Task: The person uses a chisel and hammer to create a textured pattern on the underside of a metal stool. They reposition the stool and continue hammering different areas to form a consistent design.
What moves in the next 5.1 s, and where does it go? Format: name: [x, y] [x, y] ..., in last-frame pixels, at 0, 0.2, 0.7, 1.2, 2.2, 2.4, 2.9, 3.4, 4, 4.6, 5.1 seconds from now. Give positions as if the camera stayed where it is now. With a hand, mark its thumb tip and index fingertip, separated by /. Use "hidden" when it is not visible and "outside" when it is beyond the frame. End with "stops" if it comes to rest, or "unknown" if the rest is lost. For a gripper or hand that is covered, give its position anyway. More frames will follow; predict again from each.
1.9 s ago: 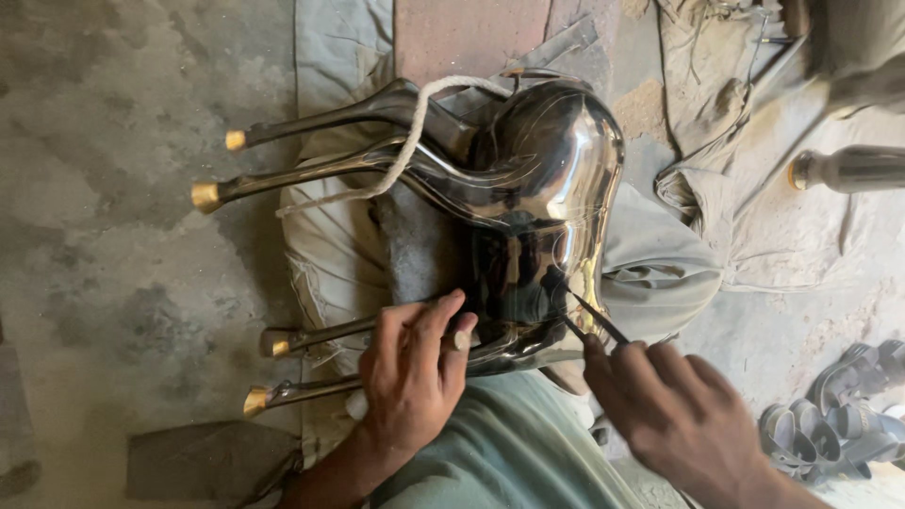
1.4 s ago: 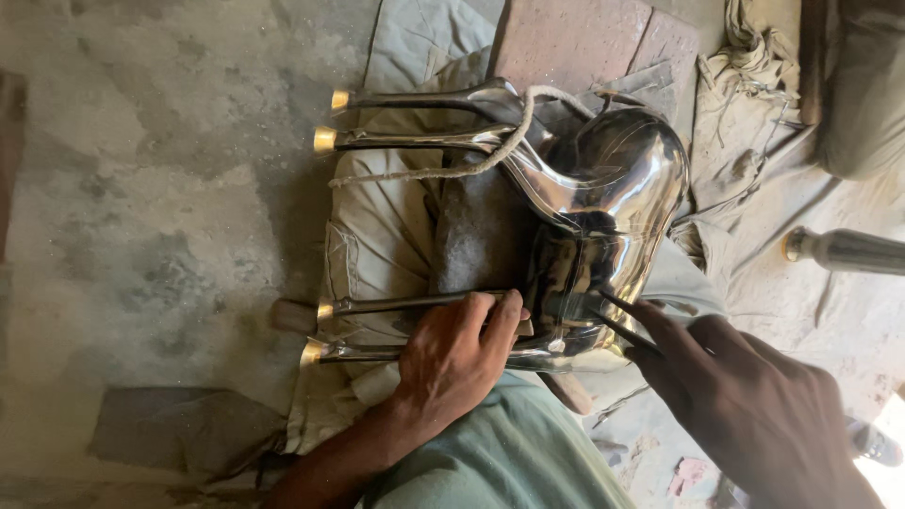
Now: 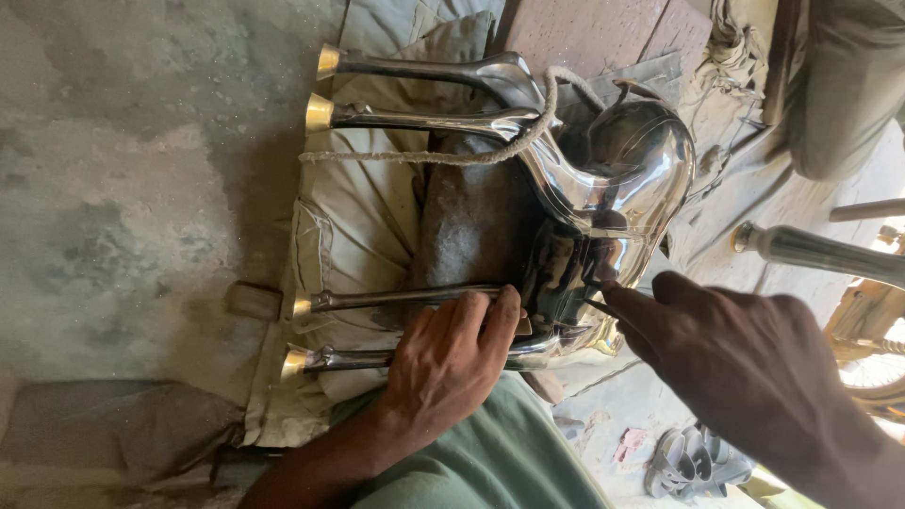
shiny metal deer figurine: [594, 238] [594, 234] [591, 212] [592, 248] [595, 241] [596, 241] [600, 238] [602, 238] [660, 268] [674, 236] [699, 239]
metal divider compass: [605, 308] [600, 291] [633, 307] [669, 324] [626, 317] [625, 315] [625, 300] [623, 318] [698, 343] [817, 252] [816, 285]
wooden-handled scriber: [520, 324] [519, 323] [516, 330] hidden hidden hidden hidden hidden [542, 392] [514, 280] [602, 253]
left hand: [512, 319]/[506, 289] [514, 319]/[503, 289] [509, 318]/[502, 289] [523, 335]/[508, 304] [572, 384]/[576, 294] [575, 379]/[577, 293] [576, 383]/[582, 292] [572, 390]/[573, 296] [556, 411]/[556, 352] [508, 275]/[525, 206] [577, 318]/[589, 262]
right hand: [658, 326]/[618, 296] [661, 301]/[611, 273] [589, 289]/[577, 290] [697, 368]/[686, 309] [632, 354]/[649, 317] [628, 354]/[646, 323] [635, 353]/[640, 301] [622, 369]/[631, 317] [677, 337]/[678, 342] [802, 220]/[812, 245] [813, 296]/[797, 300]

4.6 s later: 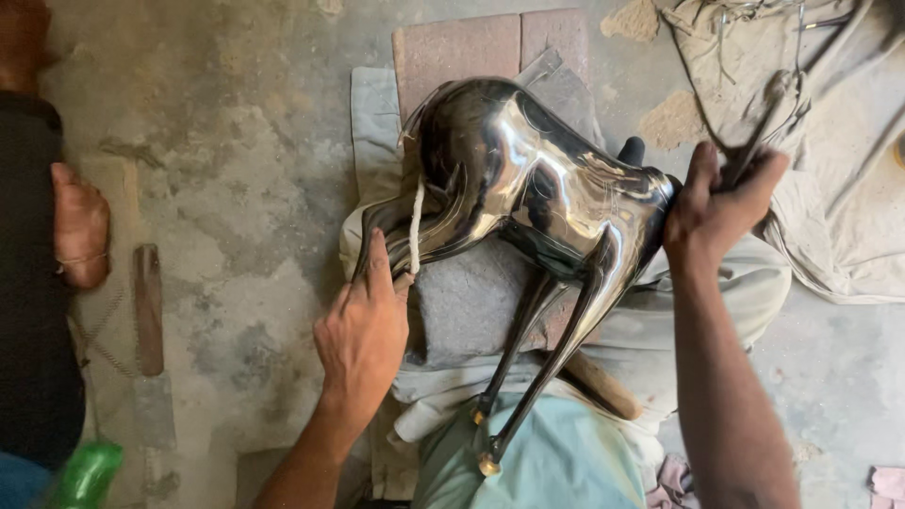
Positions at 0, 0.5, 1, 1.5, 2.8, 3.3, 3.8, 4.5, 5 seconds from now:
shiny metal deer figurine: [537, 198] [537, 191] [541, 160] [537, 155] [510, 152] [518, 156] [529, 187] [571, 293] [584, 383]
metal divider compass: [752, 141] [724, 180] [582, 249] [571, 238] [530, 237] [594, 224] [679, 263] [696, 311] [670, 420]
wooden-handled scriber: [402, 283] [464, 237] [533, 187] hidden hidden hidden [449, 250] [466, 308] [478, 348]
left hand: [406, 282]/[371, 225] [465, 299]/[429, 247] [553, 236]/[532, 138] [549, 232]/[526, 135] [515, 231]/[497, 137] [522, 240]/[501, 139] [472, 242]/[442, 196] [379, 310]/[373, 285] [415, 370]/[425, 342]
right hand: [709, 119]/[741, 138] [719, 193]/[723, 205] [585, 293]/[599, 248] [569, 282]/[585, 238] [525, 282]/[526, 242] [591, 271]/[563, 218] [622, 264]/[690, 224] [673, 308]/[690, 319] [637, 455]/[656, 417]

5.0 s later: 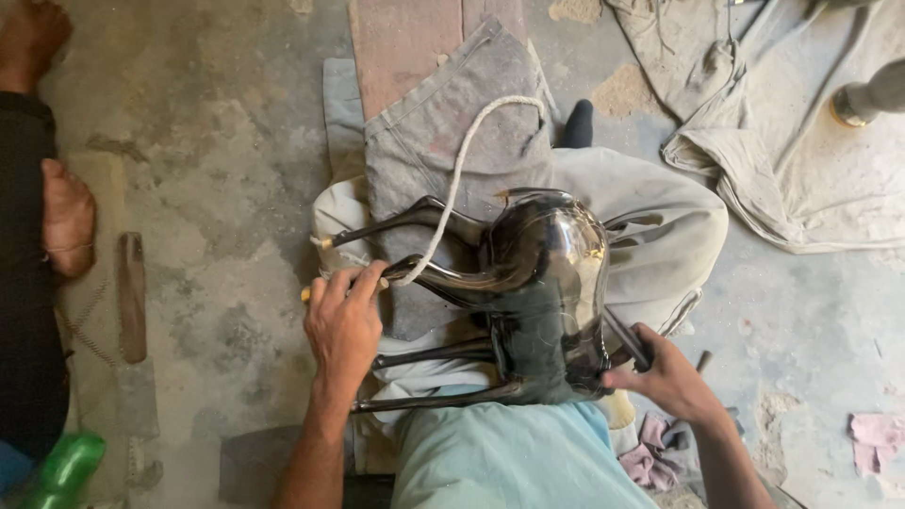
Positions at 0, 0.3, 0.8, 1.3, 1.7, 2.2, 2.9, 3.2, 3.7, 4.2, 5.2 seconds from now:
shiny metal deer figurine: [537, 300] [540, 278] [521, 247] [509, 231] [512, 223] [512, 219] [501, 225] stops
metal divider compass: [628, 339] [693, 288] [612, 228] [570, 217] [569, 221] [577, 242] [580, 242] [576, 251] [569, 265] [572, 247] [578, 239]
wooden-handled scriber: [420, 243] [428, 266] hidden hidden hidden hidden hidden [493, 215] [491, 221] [494, 223] hidden
left hand: [373, 290]/[380, 260] [448, 275]/[429, 237] [550, 237]/[509, 162] [533, 223]/[503, 162] [531, 222]/[506, 163] [528, 220]/[502, 161] [520, 227]/[484, 162] [528, 239]/[482, 159] [521, 258]/[483, 160] [520, 258]/[487, 167] [528, 219]/[491, 158]
right hand: [597, 373]/[617, 342] [676, 299]/[688, 298] [605, 257]/[609, 211] [582, 248]/[575, 212] [581, 256]/[581, 219] [590, 284]/[600, 244] [590, 286]/[610, 248] [569, 260]/[582, 246] [583, 296]/[563, 275] [627, 294]/[618, 257] [639, 280]/[597, 238]

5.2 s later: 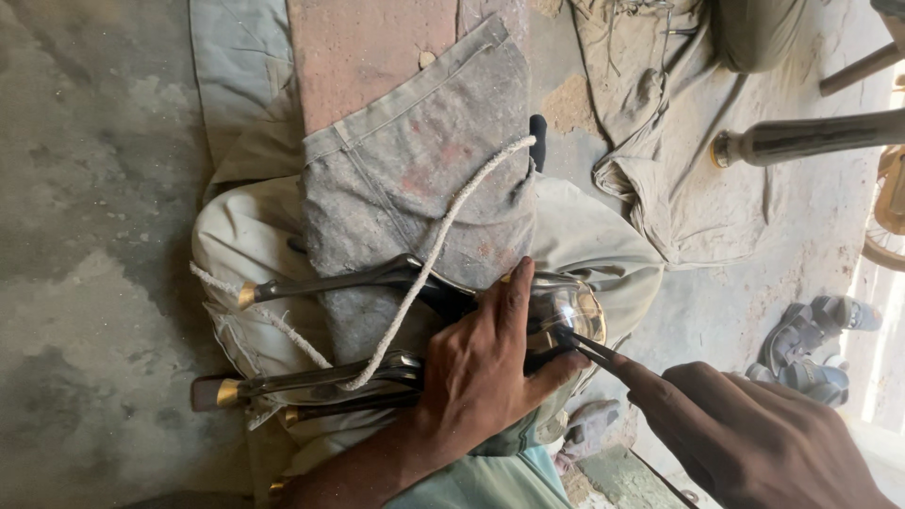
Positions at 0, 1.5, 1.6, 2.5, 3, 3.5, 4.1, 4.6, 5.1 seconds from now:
shiny metal deer figurine: [540, 356] [534, 355] [531, 356] [538, 367] [550, 407] [558, 407] [561, 400] [559, 397] [550, 390]
metal divider compass: [601, 356] [613, 352] [612, 359] [586, 347] [647, 419] [613, 456] [606, 445] [589, 427] [593, 442]
wooden-handled scriber: hidden hidden hidden [528, 345] [520, 391] [533, 403] [531, 403] [533, 398] [526, 395]
left hand: [579, 362]/[518, 257] [574, 388]/[515, 260] [574, 390]/[515, 261] [577, 405]/[520, 266] [543, 372]/[532, 306] [569, 425]/[565, 322] [566, 421]/[557, 318] [565, 425]/[556, 311] [556, 418]/[552, 313]
right hand: [672, 421]/[631, 368] [641, 403]/[602, 339] [638, 422]/[618, 354] [621, 373]/[660, 371] [656, 466]/[660, 392] [608, 488]/[630, 444] [601, 484]/[621, 437] [585, 472]/[608, 433] [585, 475]/[610, 436]

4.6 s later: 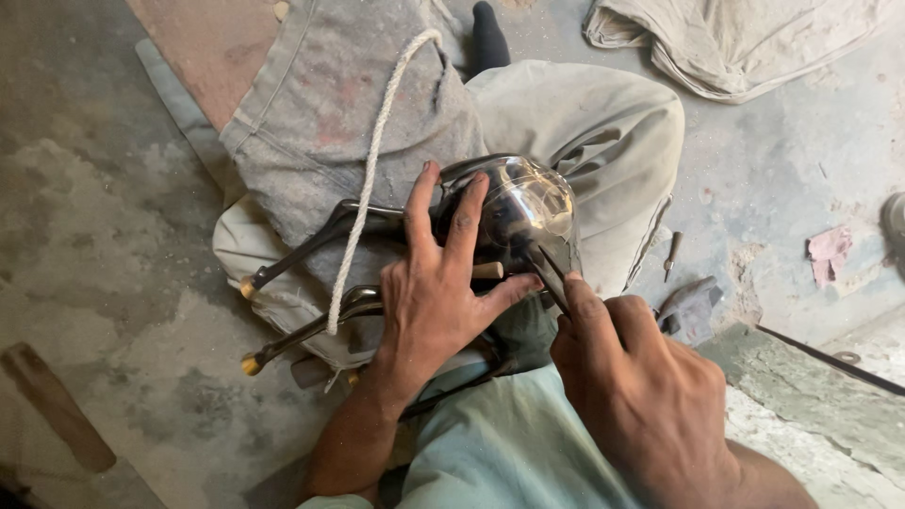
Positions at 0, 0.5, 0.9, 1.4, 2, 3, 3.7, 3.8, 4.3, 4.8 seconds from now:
shiny metal deer figurine: [515, 260] [508, 257] [508, 258] [502, 252] [503, 263] [486, 266] [478, 255] [478, 255] [471, 252] [498, 249]
metal divider compass: [554, 280] [569, 295] [557, 277] [524, 284] [555, 292] [547, 281] [553, 286] [542, 275] [589, 291] [567, 291]
wooden-handled scriber: [486, 270] [483, 270] [478, 267] [447, 223] [445, 226] [446, 228] [440, 232] [438, 232] [456, 269] [484, 301]
left hand: [538, 287]/[474, 174] [533, 285]/[473, 178] [531, 288]/[468, 168] [477, 206]/[438, 152] [477, 211]/[439, 153] [471, 213]/[435, 154] [467, 217]/[430, 153] [467, 219]/[429, 153] [479, 235]/[444, 169] [527, 286]/[473, 201]
right hand: [565, 326]/[574, 279] [572, 330]/[582, 282] [568, 325]/[582, 257] [519, 343]/[523, 291] [567, 346]/[537, 319] [592, 320]/[540, 296] [549, 335]/[567, 274] [556, 322]/[576, 295] [624, 338]/[604, 280] [578, 332]/[570, 272]

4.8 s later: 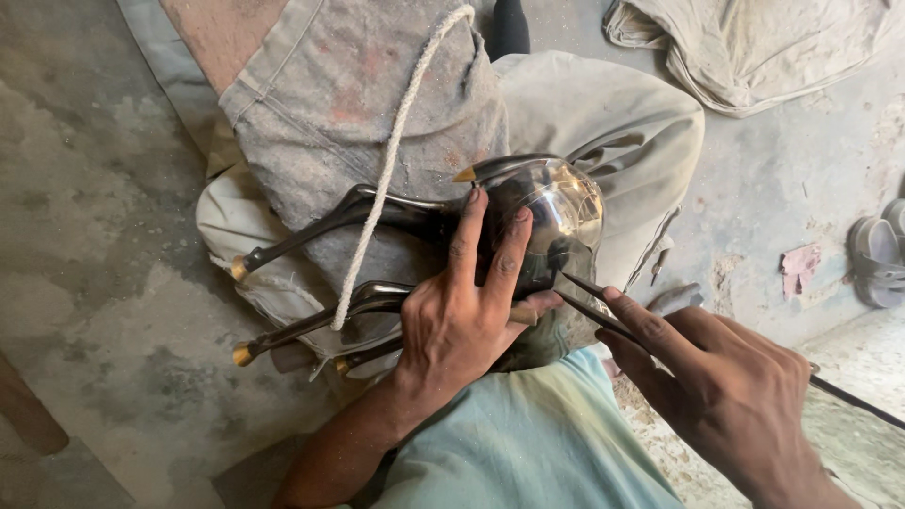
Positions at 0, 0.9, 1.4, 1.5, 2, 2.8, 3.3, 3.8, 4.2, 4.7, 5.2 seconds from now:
shiny metal deer figurine: [540, 262] [545, 258] [543, 260] [543, 257] [541, 262] [523, 281] [549, 244] [570, 180] [572, 166] [597, 142] [562, 142]
metal divider compass: [601, 308] [592, 303] [588, 297] [594, 298] [597, 285] [674, 242] [646, 240] [701, 181] [573, 274] [580, 262] hidden
wooden-handled scriber: [522, 315] [526, 316] [524, 319] [524, 316] [523, 318] [396, 339] [399, 309] [448, 275] [499, 398] [622, 285] [630, 196]
left hand: [563, 301]/[523, 209] [567, 301]/[529, 212] [562, 312]/[527, 211] [561, 309]/[527, 211] [561, 309]/[526, 212] [396, 307]/[363, 272] [406, 277]/[367, 269] [454, 247]/[408, 222] [547, 381]/[493, 252] [621, 318]/[577, 191] [484, 210]/[426, 155]
right hand: [608, 350]/[608, 289] [606, 359]/[602, 292] [624, 363]/[596, 299] [633, 360]/[599, 298] [644, 335]/[616, 308] [646, 255]/[642, 267] [635, 236]/[614, 258] [688, 164]/[698, 187] [576, 295]/[606, 284] [581, 271]/[586, 257] [585, 166]/[599, 154]

